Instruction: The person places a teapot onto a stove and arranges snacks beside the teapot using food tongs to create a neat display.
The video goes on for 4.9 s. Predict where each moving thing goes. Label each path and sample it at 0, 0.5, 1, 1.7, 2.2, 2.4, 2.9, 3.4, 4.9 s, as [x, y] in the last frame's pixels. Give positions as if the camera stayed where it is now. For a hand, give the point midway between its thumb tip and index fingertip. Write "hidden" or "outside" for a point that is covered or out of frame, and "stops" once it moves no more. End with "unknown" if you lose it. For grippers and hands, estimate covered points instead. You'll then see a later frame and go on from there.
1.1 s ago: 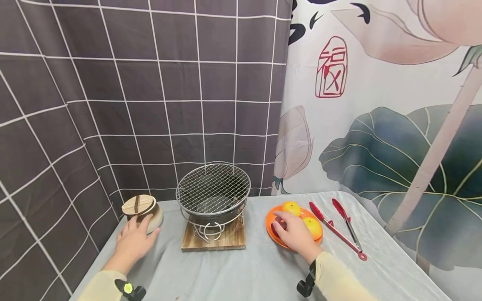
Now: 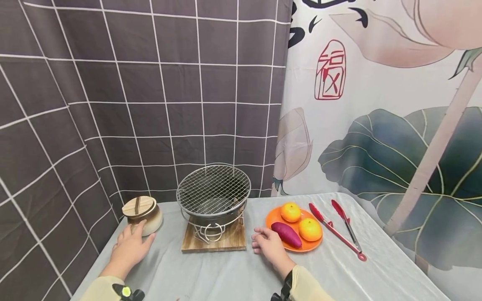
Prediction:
left hand: [150, 228] [148, 228] [146, 226] [137, 232] unknown
right hand: [257, 234] [254, 238] [252, 242] stops

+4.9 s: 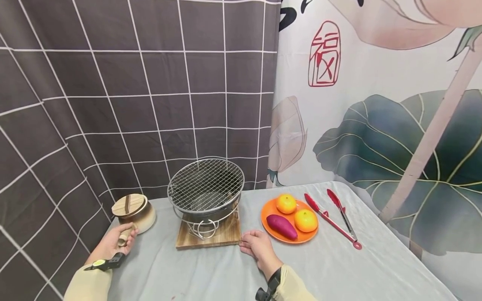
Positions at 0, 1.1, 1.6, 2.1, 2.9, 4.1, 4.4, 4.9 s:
ceramic teapot with wooden lid: [135, 212] [140, 203] [148, 189] [145, 186] [145, 179] [149, 170] [154, 170] [160, 168]
left hand: [137, 228] [142, 220] [148, 207] [145, 205] [144, 196] [149, 188] [153, 187] [159, 184]

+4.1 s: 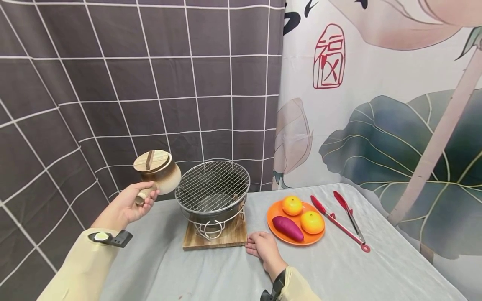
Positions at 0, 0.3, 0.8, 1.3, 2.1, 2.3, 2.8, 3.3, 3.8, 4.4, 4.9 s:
ceramic teapot with wooden lid: [157, 171] [162, 171] [167, 169] [172, 168] [179, 168] [180, 169] [182, 170] [184, 171] stops
left hand: [157, 188] [161, 187] [166, 185] [172, 183] [178, 184] [179, 184] [181, 186] stops

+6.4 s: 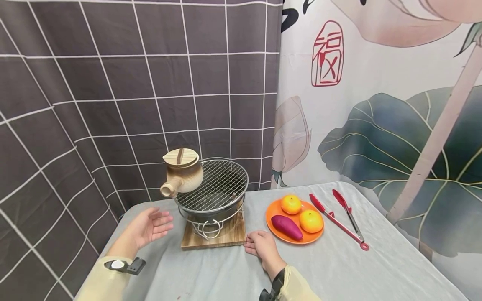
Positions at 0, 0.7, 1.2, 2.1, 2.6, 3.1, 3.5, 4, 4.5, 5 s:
left hand: [167, 212] [169, 225] [173, 235] [183, 243] stops
right hand: [251, 238] [251, 237] [251, 238] [251, 237] [251, 237] [251, 233] [267, 213] [302, 193] [328, 192] [343, 203]

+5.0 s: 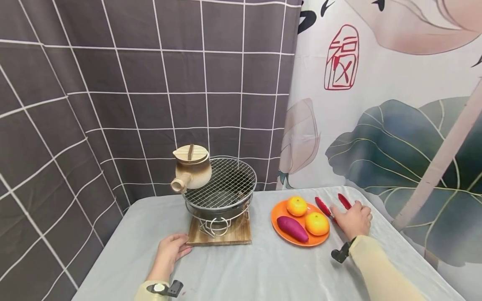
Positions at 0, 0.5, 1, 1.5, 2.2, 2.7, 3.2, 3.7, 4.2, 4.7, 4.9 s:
red food tongs: [340, 213] [343, 217] [343, 216] [343, 217] [347, 213] [345, 207] [338, 203] [325, 203] [321, 207] [316, 209] [314, 209]
right hand: [349, 208] [349, 218] [348, 222] [348, 222] [354, 219] [354, 212] [347, 209] [334, 208] [330, 210] [325, 212] [324, 213]

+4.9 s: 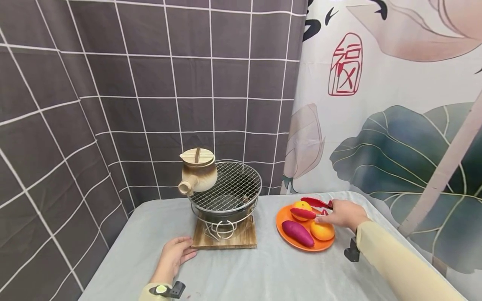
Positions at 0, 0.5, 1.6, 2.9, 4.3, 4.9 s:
red food tongs: [322, 210] [322, 211] [322, 207] [323, 184] [293, 163] [275, 161]
orange: [301, 211] [302, 211] [302, 207] [302, 184] [273, 163] [257, 161]
right hand: [329, 217] [329, 218] [328, 218] [328, 194] [298, 171] [280, 170]

